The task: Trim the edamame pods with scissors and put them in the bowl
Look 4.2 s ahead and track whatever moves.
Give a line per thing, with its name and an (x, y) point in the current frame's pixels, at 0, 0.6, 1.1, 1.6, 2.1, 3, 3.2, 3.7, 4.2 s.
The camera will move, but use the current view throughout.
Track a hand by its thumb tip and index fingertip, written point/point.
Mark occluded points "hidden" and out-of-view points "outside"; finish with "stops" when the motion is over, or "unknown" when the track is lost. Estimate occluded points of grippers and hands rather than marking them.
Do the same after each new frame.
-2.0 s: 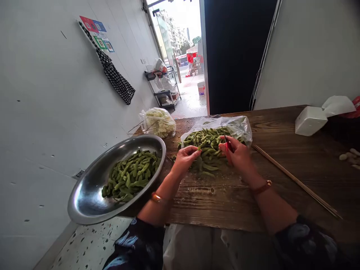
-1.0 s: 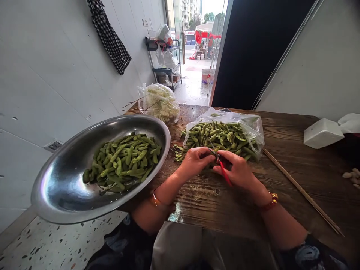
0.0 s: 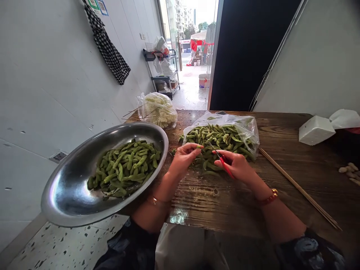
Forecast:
green edamame pod: (199, 147) (204, 152) (205, 152) (196, 157) hidden hidden hidden hidden hidden
left hand: (202, 150)/(203, 149) (203, 150)/(203, 150) (204, 150)/(202, 151) (198, 146)/(195, 151) (208, 164)/(205, 164) (205, 170)/(202, 168) (204, 169)/(206, 166) (207, 158)/(207, 158) (206, 153)/(205, 152)

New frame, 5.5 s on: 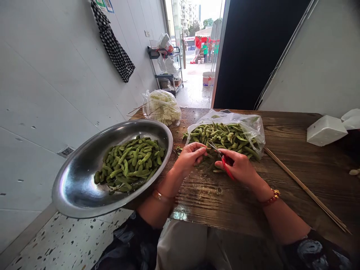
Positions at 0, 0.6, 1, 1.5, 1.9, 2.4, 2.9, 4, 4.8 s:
green edamame pod: hidden hidden hidden hidden hidden (210, 146) (211, 153) (208, 153) (202, 150)
left hand: (208, 149)/(207, 150) (213, 153)/(211, 154) (211, 151)/(208, 152) (214, 157)/(213, 160) (213, 163)/(211, 164) (206, 148)/(207, 148) (213, 151)/(213, 156) (210, 152)/(209, 156) (205, 146)/(201, 147)
right hand: (216, 164)/(216, 153) (213, 167)/(213, 153) (215, 164)/(214, 153) (220, 156)/(221, 147) (220, 157)/(221, 147) (218, 160)/(219, 149) (215, 165)/(217, 150) (215, 166)/(214, 158) (215, 165)/(215, 153)

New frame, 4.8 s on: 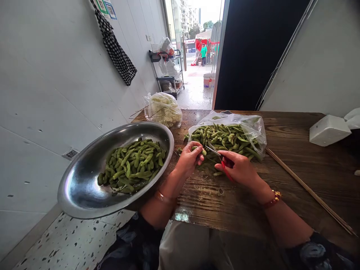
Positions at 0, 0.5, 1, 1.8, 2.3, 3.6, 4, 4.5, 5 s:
red-handled scissors: (222, 161) (223, 160) (224, 159) (222, 163) (221, 163) (233, 158) (225, 161) (224, 163) (223, 165)
green edamame pod: hidden hidden hidden hidden hidden (209, 148) (214, 153) (215, 156) (215, 159)
left hand: (206, 147)/(201, 148) (219, 159)/(218, 158) (221, 164)/(218, 164) (217, 155)/(217, 156) (216, 155)/(214, 158) (214, 154)/(210, 155) (218, 158)/(219, 157) (218, 160)/(218, 160) (218, 161)/(219, 161)
right hand: (216, 166)/(216, 154) (217, 161)/(217, 152) (220, 162)/(217, 151) (215, 169)/(215, 154) (216, 168)/(215, 156) (223, 158)/(223, 147) (219, 166)/(218, 153) (218, 168)/(217, 160) (218, 169)/(217, 163)

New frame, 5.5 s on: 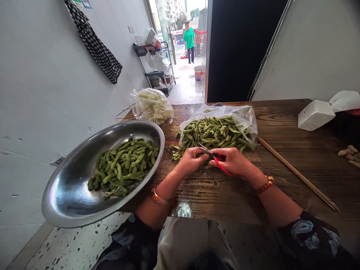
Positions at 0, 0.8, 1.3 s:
red-handled scissors: (215, 160) (218, 153) (218, 151)
green edamame pod: (205, 154) (199, 142) (204, 144)
left hand: (209, 156)/(211, 156) (195, 142)/(193, 143) (205, 148)/(204, 149)
right hand: (210, 163)/(212, 161) (210, 157)/(210, 147) (209, 155)/(211, 144)

